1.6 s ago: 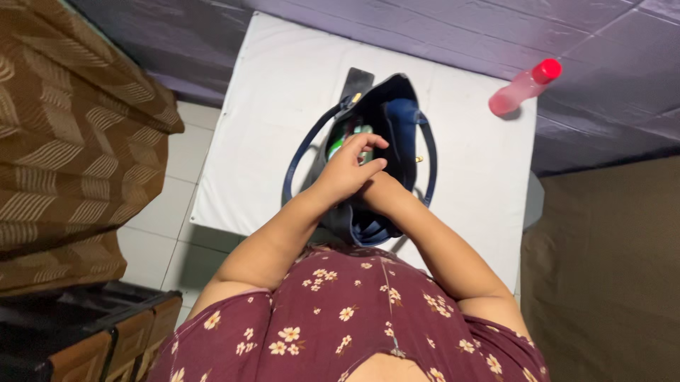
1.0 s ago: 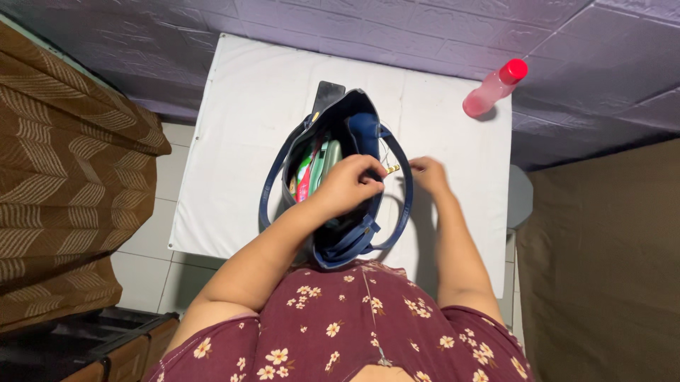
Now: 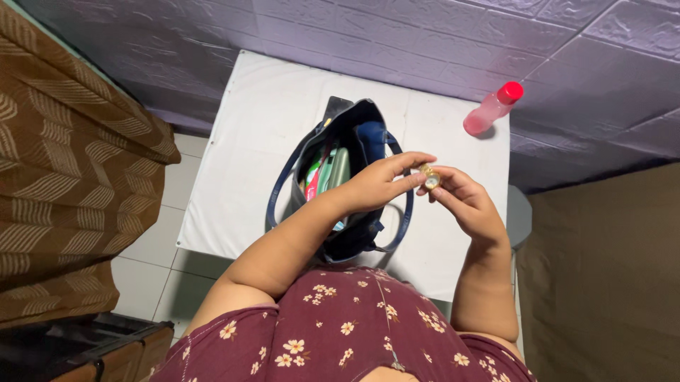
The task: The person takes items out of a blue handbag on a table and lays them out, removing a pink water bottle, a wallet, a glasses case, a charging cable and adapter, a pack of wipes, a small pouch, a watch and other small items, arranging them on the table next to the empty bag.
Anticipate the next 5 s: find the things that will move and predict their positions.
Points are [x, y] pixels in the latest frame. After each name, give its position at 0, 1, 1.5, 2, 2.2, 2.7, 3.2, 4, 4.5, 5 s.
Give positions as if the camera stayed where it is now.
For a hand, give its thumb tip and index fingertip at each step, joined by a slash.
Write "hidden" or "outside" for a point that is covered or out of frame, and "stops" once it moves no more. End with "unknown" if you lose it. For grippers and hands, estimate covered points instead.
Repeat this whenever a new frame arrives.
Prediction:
navy blue handbag: [342, 178] [342, 178] [342, 178] [342, 178] [357, 188] [336, 181] [337, 181] [351, 214] stops
gold wristwatch: [430, 181] [366, 192] [364, 202] [362, 210] [363, 215] hidden hidden hidden hidden hidden
black smartphone: [338, 108] [338, 108] [338, 108] [338, 108] [338, 108] [338, 108] [338, 108] [345, 108] [343, 107] [354, 86]
left hand: [422, 180]/[431, 162] [357, 192]/[361, 182] [351, 202]/[352, 191] [354, 187]/[362, 181] [365, 173]/[366, 153] [357, 170]/[360, 126] [351, 152]/[362, 128] [322, 106]/[329, 130] [322, 106]/[330, 131] [336, 84]/[345, 86]
right hand: [437, 193]/[429, 171] [383, 190]/[375, 182] [363, 199]/[362, 194] [358, 191]/[356, 186] [390, 175]/[404, 167] [334, 189]/[328, 172] [377, 113]/[373, 109] [348, 114]/[345, 118] [336, 114]/[341, 119] [361, 87]/[360, 88]

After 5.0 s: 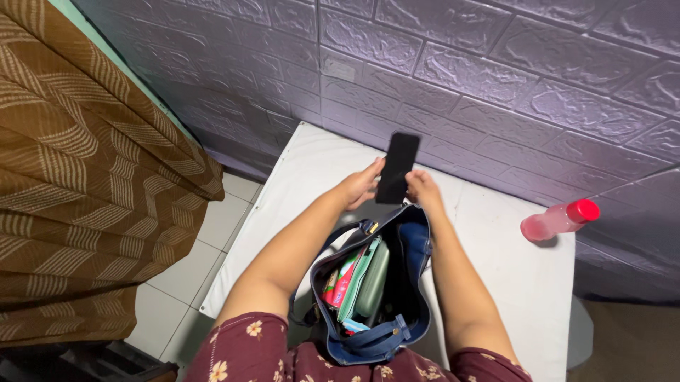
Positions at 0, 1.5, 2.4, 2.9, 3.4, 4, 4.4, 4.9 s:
navy blue handbag: [372, 284] [383, 257] [380, 273] [378, 271] [371, 267] [373, 277] stops
white charger with cable: hidden hidden hidden hidden [453, 232] [437, 249] [378, 245] [370, 243]
left hand: [380, 159]/[389, 159] [350, 267]/[364, 227] [391, 271]/[405, 244] [389, 269]/[404, 243] [387, 292]/[371, 280] [382, 234]/[379, 206] [346, 251]/[348, 220] [352, 241]/[360, 230]
right hand: [404, 166]/[403, 166] [357, 241]/[359, 230] [425, 232]/[436, 237] [415, 235]/[414, 239] [462, 236]/[457, 243] [475, 266]/[463, 267] [402, 249]/[401, 254] [389, 235]/[404, 235]

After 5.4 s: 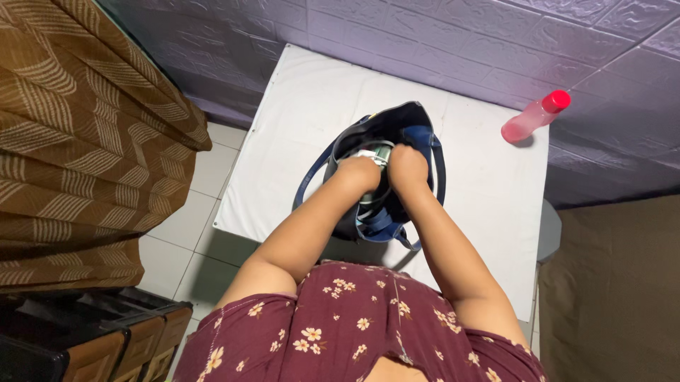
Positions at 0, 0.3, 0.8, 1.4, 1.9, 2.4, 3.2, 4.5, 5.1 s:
pink water bottle with red cap: [533, 117] [533, 117] [533, 117] [522, 128] [525, 127] [454, 169] [441, 171] [382, 205] [384, 171]
left hand: [367, 180]/[369, 171] [384, 207]/[375, 198] [439, 188]/[442, 177] [485, 162]/[493, 147] [486, 166]/[505, 106] [374, 238]/[369, 199] [393, 236]/[394, 231] [369, 258]/[376, 244] [384, 192]/[383, 148]
right hand: [399, 158]/[399, 158] [399, 154]/[398, 151] [463, 163]/[465, 151] [528, 129]/[554, 97] [563, 119]/[571, 100] [498, 164]/[508, 142] [454, 182]/[477, 152] [385, 216]/[378, 185] [400, 219]/[387, 213]

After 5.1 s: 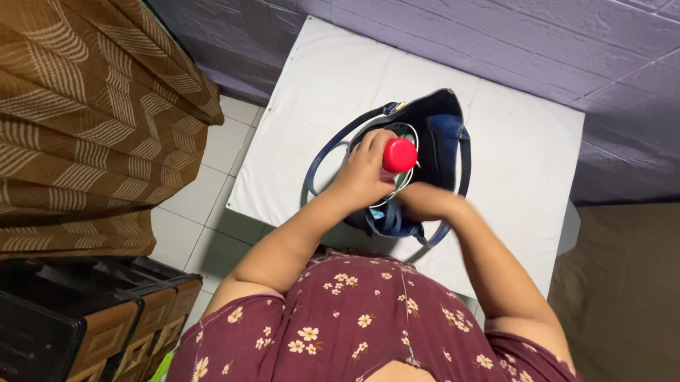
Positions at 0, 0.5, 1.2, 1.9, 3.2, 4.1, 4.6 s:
navy blue handbag: [404, 166] [388, 177] [397, 170] [397, 170] [394, 173] [398, 170] [407, 155]
pink water bottle with red cap: [394, 161] [398, 161] [405, 151] [432, 168] [372, 189] [381, 201] hidden
left hand: [393, 183]/[394, 138] [394, 185]/[397, 137] [404, 177]/[405, 125] [410, 191]/[401, 159] [391, 227]/[384, 228] [361, 247]/[363, 242] [385, 223]/[385, 215]
right hand: [409, 210]/[396, 204] [353, 173]/[335, 167] [428, 179]/[424, 177] [441, 163]/[455, 137] [381, 193]/[378, 152] [390, 213]/[379, 177] [395, 199]/[381, 180]

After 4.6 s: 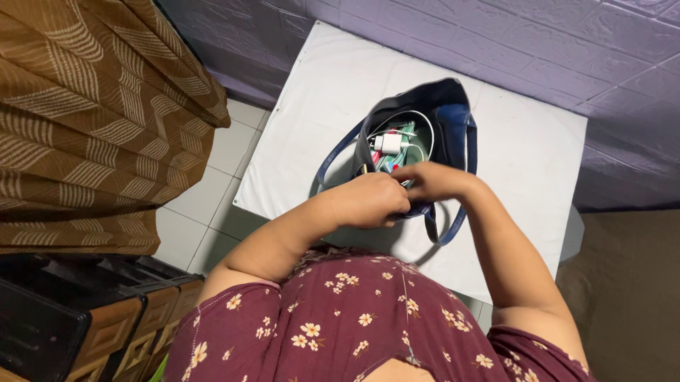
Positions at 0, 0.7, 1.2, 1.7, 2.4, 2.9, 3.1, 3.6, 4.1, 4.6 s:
navy blue handbag: [412, 155] [408, 157] [401, 156] [417, 168] [432, 159] stops
left hand: [388, 222]/[389, 214] [387, 231]/[391, 224] [403, 155]/[397, 156] [418, 164]/[409, 167] [416, 204]/[426, 186] [421, 204]/[438, 190] [419, 213]/[443, 196] [415, 218]/[427, 212] [411, 244]/[413, 234] [395, 267]/[395, 257]
right hand: [399, 199]/[385, 180] [388, 204]/[381, 195] [427, 154]/[439, 174] [432, 160]/[444, 177] [438, 211]/[435, 197] [453, 186]/[447, 175] [433, 204]/[419, 200] [426, 221]/[425, 215] [421, 208]/[419, 210] [412, 192]/[418, 189]

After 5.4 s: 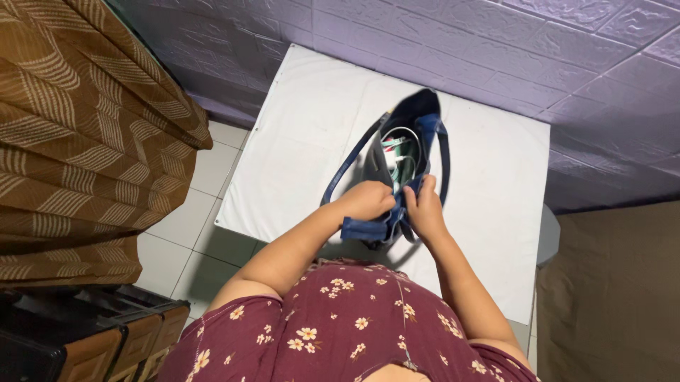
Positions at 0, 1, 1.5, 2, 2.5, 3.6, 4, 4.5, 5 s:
navy blue handbag: [398, 168] [406, 174] [406, 176] [407, 176] [405, 180] [395, 171] [393, 170] [390, 179] [395, 174]
left hand: [395, 199]/[386, 202] [388, 267]/[370, 270] [387, 272]/[367, 267] [396, 251]/[361, 255] [385, 273]/[364, 272] [390, 194]/[383, 190] [406, 155]/[402, 151] [401, 158]/[393, 159] [396, 235]/[370, 226]
right hand: [407, 185]/[422, 176] [397, 237]/[398, 230] [400, 217]/[405, 213] [400, 225]/[405, 223] [397, 222]/[402, 216] [399, 201]/[398, 195] [409, 153]/[415, 155] [402, 155]/[411, 156] [394, 221]/[390, 210]

